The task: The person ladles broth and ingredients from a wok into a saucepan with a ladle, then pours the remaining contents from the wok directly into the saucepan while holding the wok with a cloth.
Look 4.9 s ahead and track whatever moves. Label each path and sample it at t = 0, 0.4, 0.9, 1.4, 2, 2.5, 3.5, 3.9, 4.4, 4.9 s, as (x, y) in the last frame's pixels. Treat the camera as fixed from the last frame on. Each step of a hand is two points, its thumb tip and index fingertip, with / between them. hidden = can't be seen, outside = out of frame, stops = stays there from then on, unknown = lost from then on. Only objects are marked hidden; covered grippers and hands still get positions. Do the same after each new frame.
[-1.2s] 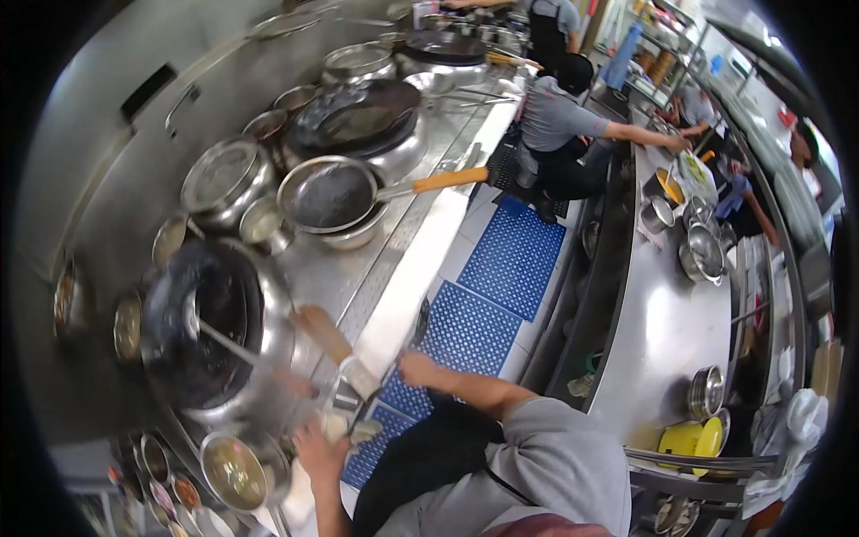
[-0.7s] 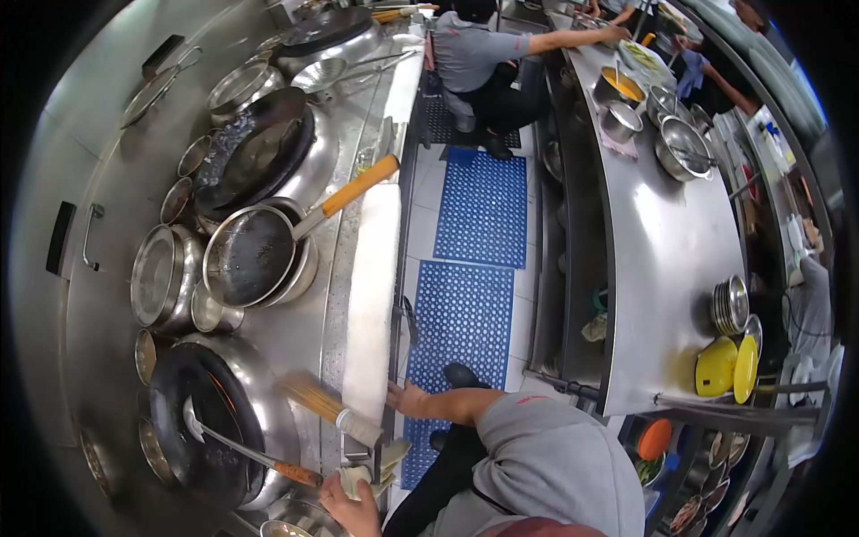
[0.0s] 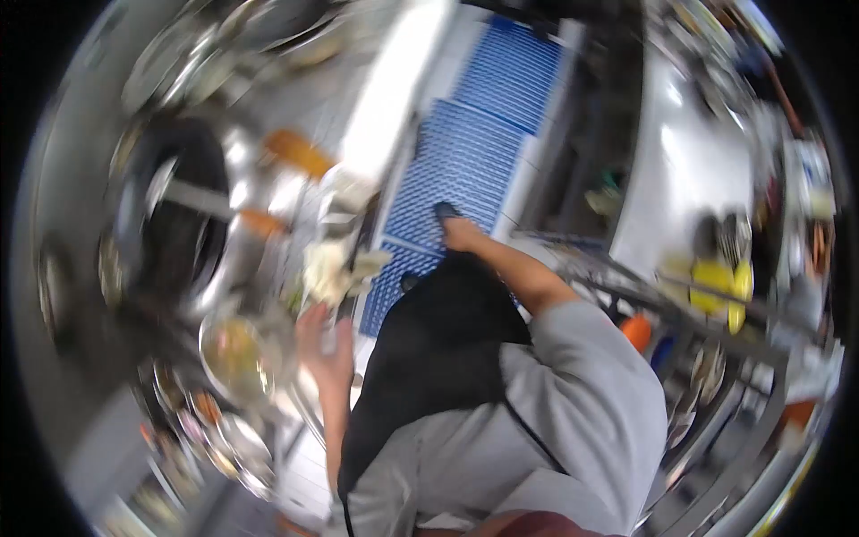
metal ladle with wooden handle: (212, 204) (212, 204) (212, 204) (212, 204) (212, 204) (212, 204) (198, 197) (133, 63) (136, 69) (191, 174)
left hand: (345, 324)/(328, 305) (289, 368)/(282, 367) (226, 393)/(224, 383) (226, 389)/(223, 383) (214, 400)/(206, 394) (264, 314)/(259, 297) (370, 322)/(381, 317) (367, 309)/(373, 304) (370, 294)/(381, 294) (372, 305)/(380, 305)
right hand: (447, 239)/(447, 230) (433, 277)/(436, 270) (259, 339)/(261, 330) (254, 340)/(253, 327) (278, 338)/(272, 333) (434, 261)/(427, 274) (243, 206)/(226, 181) (157, 87)/(157, 70) (163, 77)/(156, 64) (233, 160)/(208, 157)

